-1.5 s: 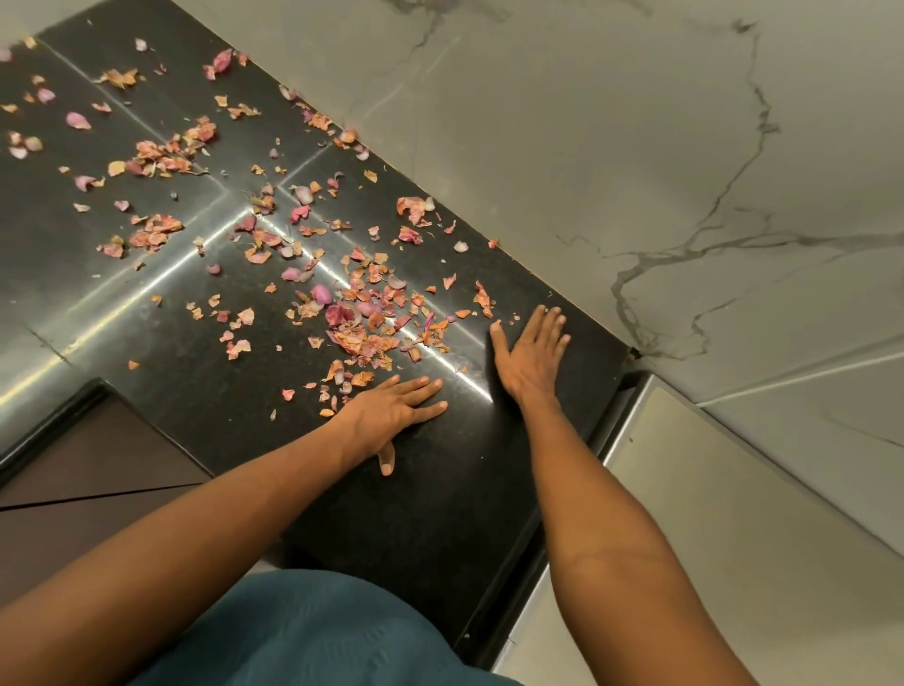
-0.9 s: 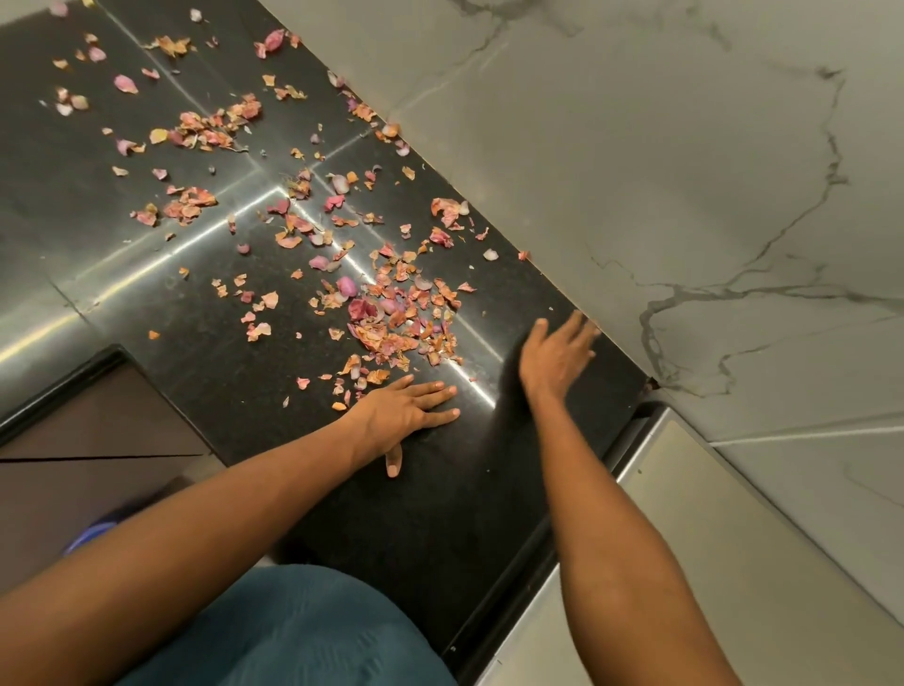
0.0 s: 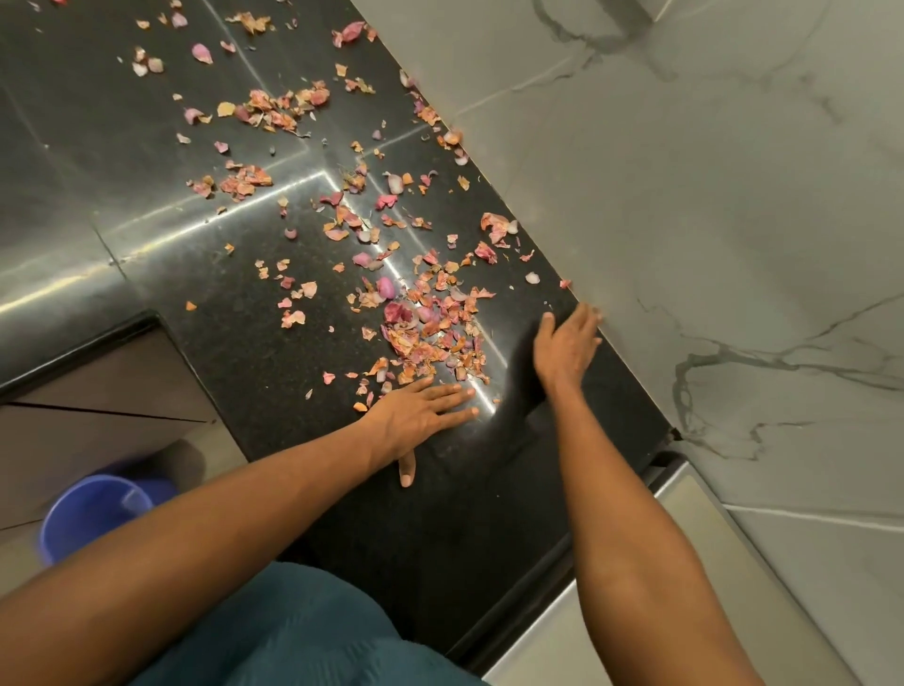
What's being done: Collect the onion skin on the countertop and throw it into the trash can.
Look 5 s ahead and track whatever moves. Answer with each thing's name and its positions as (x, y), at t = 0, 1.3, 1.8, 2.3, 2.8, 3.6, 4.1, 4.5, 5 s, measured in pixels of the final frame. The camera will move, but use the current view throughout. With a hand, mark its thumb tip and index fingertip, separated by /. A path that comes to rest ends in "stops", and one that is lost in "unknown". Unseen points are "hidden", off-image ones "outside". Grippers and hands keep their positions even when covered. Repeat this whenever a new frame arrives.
pile of pink onion skins: (428, 322) (431, 323) (432, 320) (433, 321) (433, 322) (421, 329) (415, 318) (404, 328) (409, 310)
left hand: (408, 479)/(476, 402) (408, 478)/(476, 402) (408, 479)/(476, 401) (410, 478)/(477, 400) (411, 478)/(476, 401) (408, 481)/(474, 401) (406, 432)/(416, 390) (368, 510)/(398, 463) (374, 401)/(413, 369)
right hand: (551, 315)/(584, 306) (481, 299)/(501, 277) (541, 316)/(573, 307) (512, 313)/(552, 295) (521, 302)/(552, 288) (504, 337)/(515, 318) (428, 355)/(464, 337) (452, 382)/(479, 362) (425, 386)/(458, 366)

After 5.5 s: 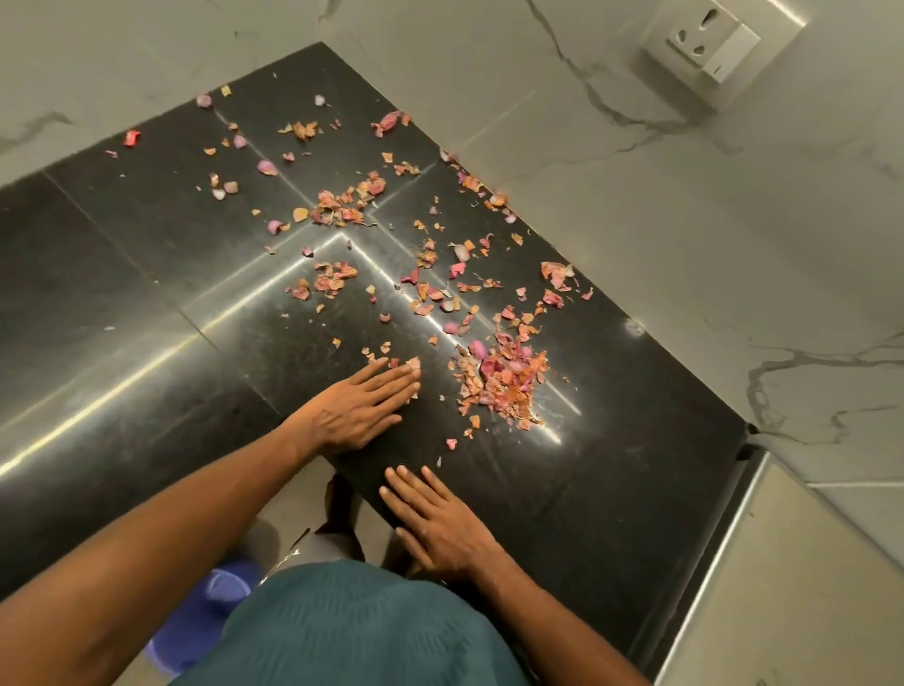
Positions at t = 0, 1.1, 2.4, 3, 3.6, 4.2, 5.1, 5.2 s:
pile of pink onion skins: (500, 375) (498, 362) (489, 347) (471, 336) (467, 335) (466, 329) stops
left hand: (398, 413)/(415, 381) (445, 395)/(411, 356) (357, 312)/(320, 283) (235, 272)/(222, 256) (219, 277)/(205, 254) (213, 288)/(202, 252) (224, 284)/(204, 248) (213, 286)/(203, 252)
right hand: (402, 524)/(388, 480) (454, 440)/(461, 403) (418, 349)/(442, 324) (288, 344)/(293, 307) (330, 299)/(355, 268) (241, 337)/(249, 300) (199, 247)/(212, 225) (232, 245)/(249, 223)

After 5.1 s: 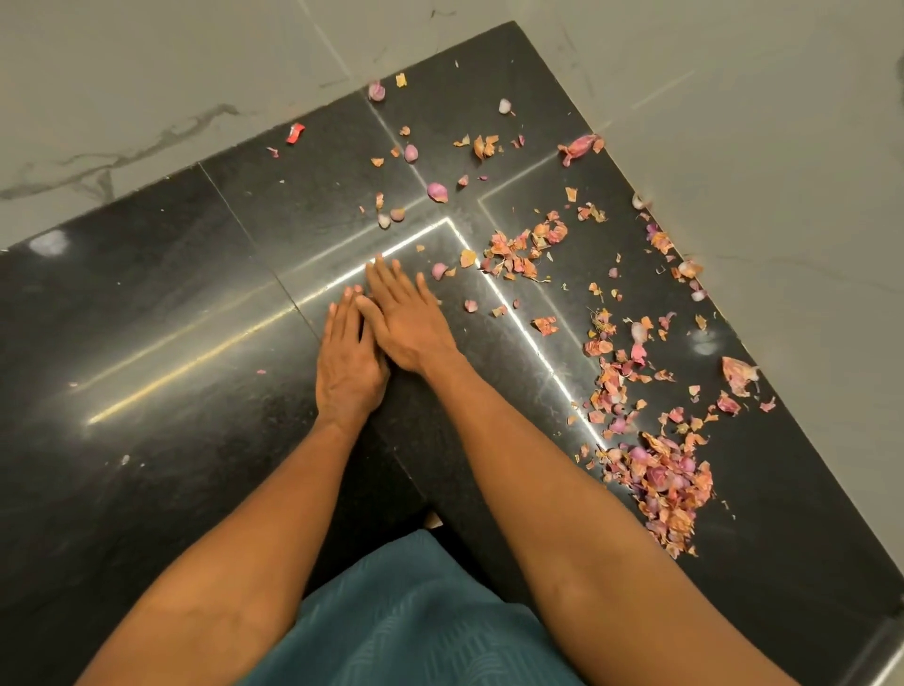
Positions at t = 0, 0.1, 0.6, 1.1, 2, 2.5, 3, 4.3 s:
pile of pink onion skins: (658, 464) (658, 463) (650, 463) (643, 433) (641, 434) (631, 374) (628, 389) (600, 336)
left hand: (380, 338)/(366, 294) (369, 338)/(363, 298) (370, 338)/(363, 297) (374, 339)/(367, 297) (340, 194)/(290, 167) (383, 247)/(387, 233) (333, 172)/(294, 140) (468, 275)/(483, 248)
right hand: (365, 298)/(375, 264) (398, 297)/(413, 264) (468, 319)/(511, 298) (357, 259)/(371, 220) (464, 321)/(501, 285) (381, 218)/(382, 185) (432, 281)/(462, 245) (458, 309)/(489, 264)

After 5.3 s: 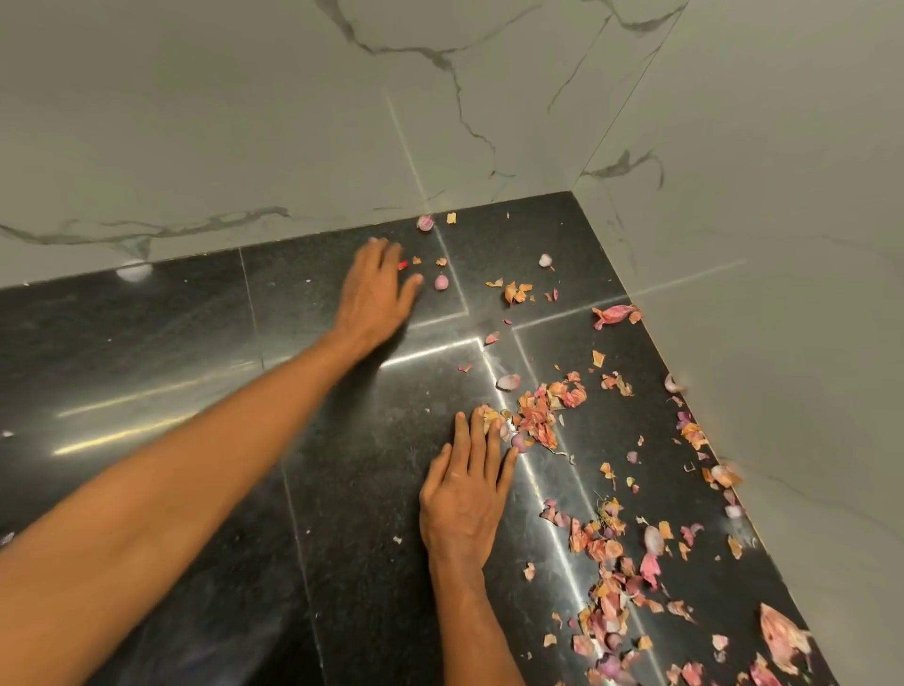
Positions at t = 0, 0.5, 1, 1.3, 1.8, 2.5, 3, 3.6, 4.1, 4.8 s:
pile of pink onion skins: (600, 537) (600, 533) (598, 523) (604, 539) (605, 563) (608, 577) (617, 572) (597, 437) (520, 425) (533, 423)
left hand: (417, 279)/(397, 252) (543, 382)/(546, 354) (509, 277)/(510, 253) (450, 258)/(443, 233) (467, 275)/(453, 240) (514, 294)/(506, 266) (545, 366)/(562, 352) (483, 357)/(488, 335) stops

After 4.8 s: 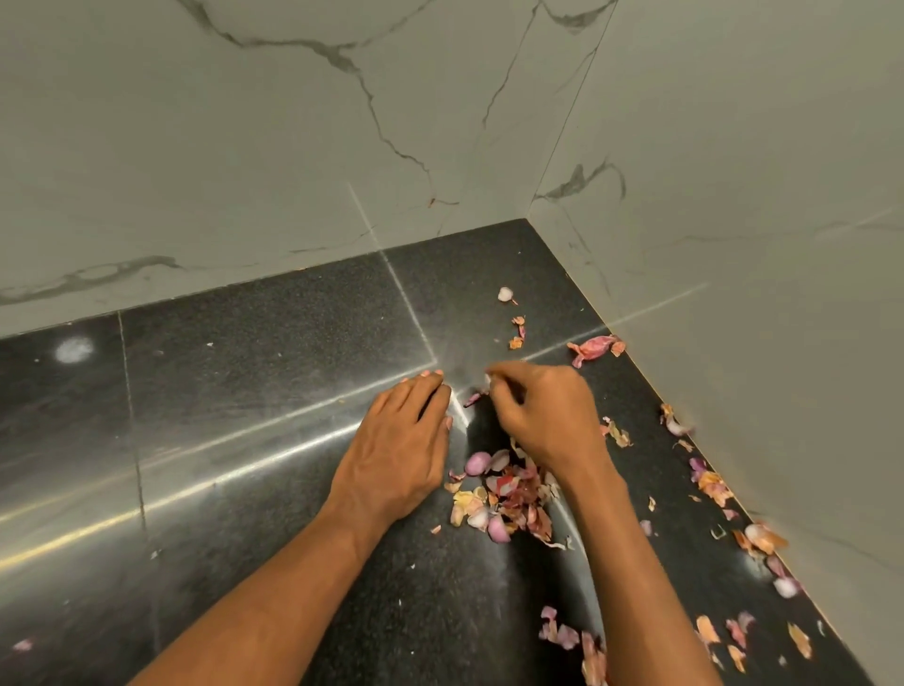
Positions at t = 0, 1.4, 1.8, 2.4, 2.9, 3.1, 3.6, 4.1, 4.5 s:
pile of pink onion skins: (511, 498) (554, 524) (538, 517) (545, 513) (546, 500) (546, 503) (542, 500) (555, 512) (550, 509)
right hand: (496, 376)/(484, 366) (601, 350)/(584, 379) (566, 413)/(554, 416) (580, 391)/(568, 381) (621, 368)/(605, 364) (623, 366)/(620, 338) (618, 391)/(616, 356) (645, 459)/(632, 432) (618, 433)/(633, 398)

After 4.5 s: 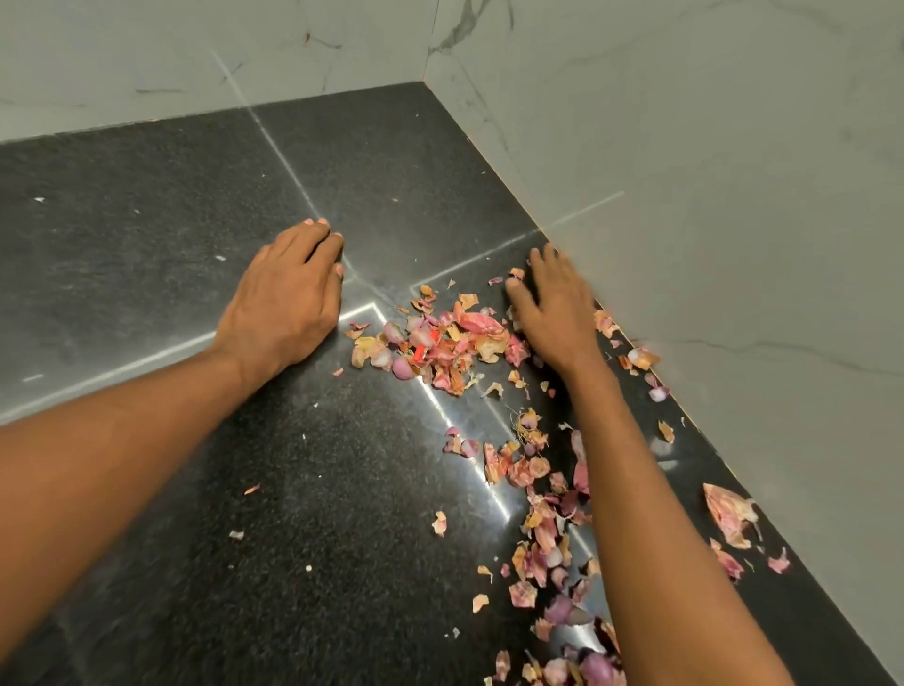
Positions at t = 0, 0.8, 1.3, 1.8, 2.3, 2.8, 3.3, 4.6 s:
pile of pink onion skins: (459, 361) (461, 361) (463, 363) (479, 370) (468, 367) (466, 401) (511, 463) outside
left hand: (333, 271)/(331, 241) (335, 271)/(331, 239) (338, 271)/(331, 241) (337, 272)/(332, 241) (368, 279)/(336, 243) (431, 288)/(450, 304) (476, 349)/(474, 312) (290, 541)/(274, 478)
right hand: (516, 274)/(531, 248) (584, 307)/(586, 294) (558, 314)/(555, 317) (569, 329)/(580, 310) (545, 342)/(538, 313) (478, 353)/(451, 332) (469, 321)/(447, 297) (457, 644)/(449, 596)

